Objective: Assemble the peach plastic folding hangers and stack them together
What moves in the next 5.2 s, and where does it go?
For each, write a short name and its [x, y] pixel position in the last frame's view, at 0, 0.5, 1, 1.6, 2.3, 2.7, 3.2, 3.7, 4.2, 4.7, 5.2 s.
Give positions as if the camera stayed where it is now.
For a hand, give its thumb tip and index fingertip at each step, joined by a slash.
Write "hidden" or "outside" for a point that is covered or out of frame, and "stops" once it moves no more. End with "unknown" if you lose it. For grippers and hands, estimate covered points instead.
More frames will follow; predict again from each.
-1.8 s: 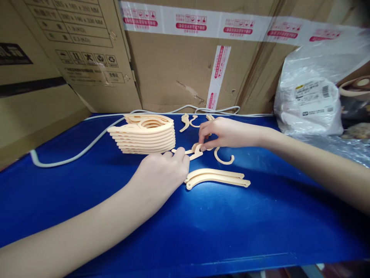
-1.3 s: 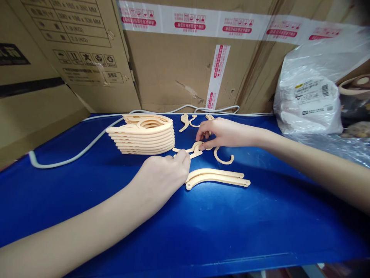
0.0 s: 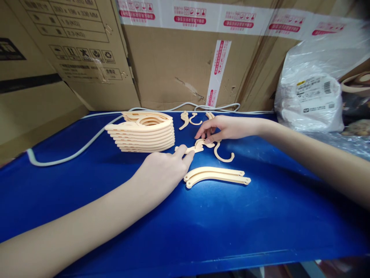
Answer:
large peach C-shaped hanger hook: [220, 158] [220, 158] [220, 158] [220, 158] [226, 159] [222, 147] [228, 137] [226, 134] [224, 136] [224, 136] [227, 133]
curved peach hanger arm: [217, 177] [217, 177] [217, 177] [217, 177] [224, 178] [221, 184] [174, 173] [197, 158] [200, 160] stops
left hand: [174, 161]/[190, 151] [174, 160]/[192, 149] [175, 160]/[194, 148] [209, 181]/[200, 180] [210, 171]/[201, 173] [213, 158]/[209, 158] [204, 138]/[198, 164] [202, 160]/[189, 170] [203, 165]/[194, 170] [197, 168]/[198, 165] [200, 167]/[195, 167]
right hand: [205, 143]/[196, 141] [206, 136]/[199, 135] [214, 130]/[205, 130] [227, 144]/[225, 145] [229, 146]/[231, 148] [228, 150]/[229, 150] [220, 160]/[224, 159] [220, 156]/[224, 155] [219, 158]/[220, 154] [220, 152]/[218, 151] [223, 146]/[221, 144]

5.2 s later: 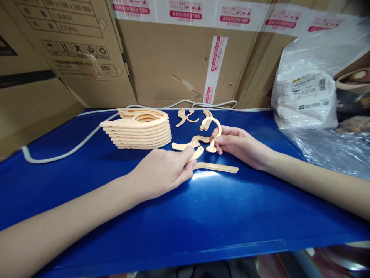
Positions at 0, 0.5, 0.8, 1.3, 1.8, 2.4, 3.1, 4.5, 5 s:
large peach C-shaped hanger hook: [219, 129] [219, 129] [219, 128] [219, 131] [218, 132] [218, 134] [216, 134] stops
curved peach hanger arm: [195, 154] [195, 156] [198, 155] [199, 155] [202, 157] [201, 157] [200, 159] stops
left hand: [192, 162]/[188, 162] [191, 165]/[187, 168] [197, 162]/[198, 155] [198, 163]/[199, 158] [194, 164]/[203, 154] [196, 163]/[200, 155] [197, 167]/[192, 162] stops
right hand: [213, 141]/[212, 139] [214, 138]/[214, 137] [216, 138]/[213, 132] [215, 140]/[215, 135] [212, 142]/[213, 136] [213, 143]/[208, 127] [212, 144]/[207, 126] [211, 143]/[203, 127] [211, 143]/[203, 127]

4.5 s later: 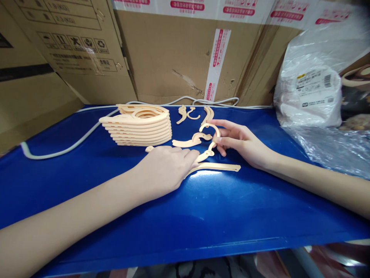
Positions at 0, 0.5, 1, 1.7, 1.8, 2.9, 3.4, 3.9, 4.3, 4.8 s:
large peach C-shaped hanger hook: [217, 132] [217, 132] [218, 132] [206, 125] [205, 126] [196, 132] [203, 135] [203, 138] [204, 138] [206, 137]
curved peach hanger arm: [201, 157] [201, 157] [203, 157] [186, 158] [187, 158] [169, 174] [170, 176] [169, 177] [171, 178] [174, 177]
left hand: [196, 164]/[192, 160] [198, 165]/[193, 160] [195, 163]/[195, 159] [197, 160]/[198, 152] [199, 164]/[196, 151] [201, 153]/[204, 155] [202, 152]/[211, 155] [202, 155]/[206, 162] [204, 159]/[205, 165] [203, 159]/[205, 168]
right hand: [213, 139]/[205, 123] [214, 139]/[205, 123] [216, 141]/[208, 125] [209, 160]/[214, 151] [208, 178]/[206, 165] [216, 159]/[207, 159] [210, 171]/[210, 168] [209, 168]/[212, 166] [208, 173]/[210, 166] [210, 173]/[211, 167]

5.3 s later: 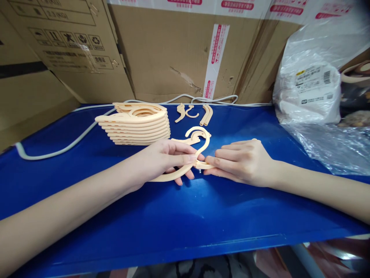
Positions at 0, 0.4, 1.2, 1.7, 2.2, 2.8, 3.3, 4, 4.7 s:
large peach C-shaped hanger hook: [206, 135] [207, 136] [205, 135] [204, 130] [205, 131] [206, 132] [206, 133] [212, 144] [212, 144]
curved peach hanger arm: [169, 177] [170, 177] [168, 178] [174, 173] [176, 172] [182, 168] [182, 168] [163, 162] [164, 161]
curved peach hanger arm: [207, 165] [209, 167] [207, 164] [206, 164] [206, 163] [207, 161] [208, 160] [222, 154] [218, 146]
left hand: [200, 159]/[207, 163] [200, 163]/[208, 164] [201, 157]/[204, 161] [205, 158]/[201, 160] [201, 155]/[203, 170] [200, 154]/[201, 174] [198, 155]/[198, 175] [197, 170]/[187, 176] [199, 171]/[188, 173]
right hand: [208, 172]/[209, 162] [212, 172]/[212, 160] [205, 168]/[214, 161] [207, 171]/[209, 164] [206, 170]/[210, 168] [206, 168]/[209, 171] [206, 168]/[206, 168] [205, 177]/[222, 151] [205, 177]/[208, 139]

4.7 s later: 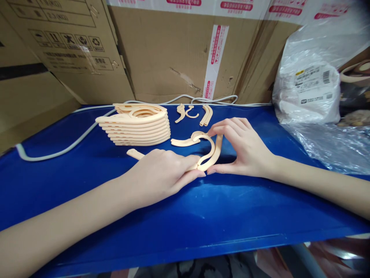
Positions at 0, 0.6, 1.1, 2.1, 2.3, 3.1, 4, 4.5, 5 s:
large peach C-shaped hanger hook: [212, 144] [209, 143] [208, 154] [214, 128] [214, 127] [216, 136] [217, 138] [223, 131] [222, 132]
curved peach hanger arm: [165, 161] [164, 160] [165, 162] [195, 166] [196, 166] [219, 155] [214, 152] [214, 156] [212, 155]
curved peach hanger arm: [219, 146] [214, 139] [213, 137] [215, 120] [216, 120] [216, 127] [212, 131] [227, 118] [228, 120]
small peach hooked hanger extension: [193, 137] [193, 137] [193, 137] [193, 137] [193, 137] [193, 137] [194, 138] [199, 150] [194, 148]
left hand: [200, 171]/[188, 173] [199, 167]/[190, 167] [202, 171]/[197, 165] [199, 170]/[183, 172] [198, 170]/[187, 170] [200, 167]/[201, 145] [192, 153]/[193, 145] [192, 152]/[195, 158] [195, 151]/[184, 160]
right hand: [206, 177]/[209, 139] [212, 159]/[211, 154] [212, 160]/[206, 150] [217, 137]/[218, 141] [221, 139]/[219, 140] [226, 132]/[223, 135] [212, 156]/[212, 151] [221, 161]/[217, 157] [220, 157]/[210, 151]

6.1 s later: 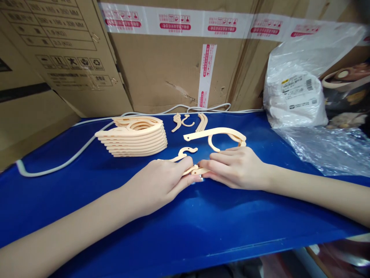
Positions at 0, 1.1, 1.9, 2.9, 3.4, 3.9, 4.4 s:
curved peach hanger arm: [216, 131] [216, 136] [214, 139] stops
left hand: [198, 174]/[186, 180] [192, 171]/[179, 175] [193, 175]/[176, 171] [196, 177]/[181, 182] [189, 175]/[178, 174] [189, 174]/[179, 178] [190, 178]/[177, 181]

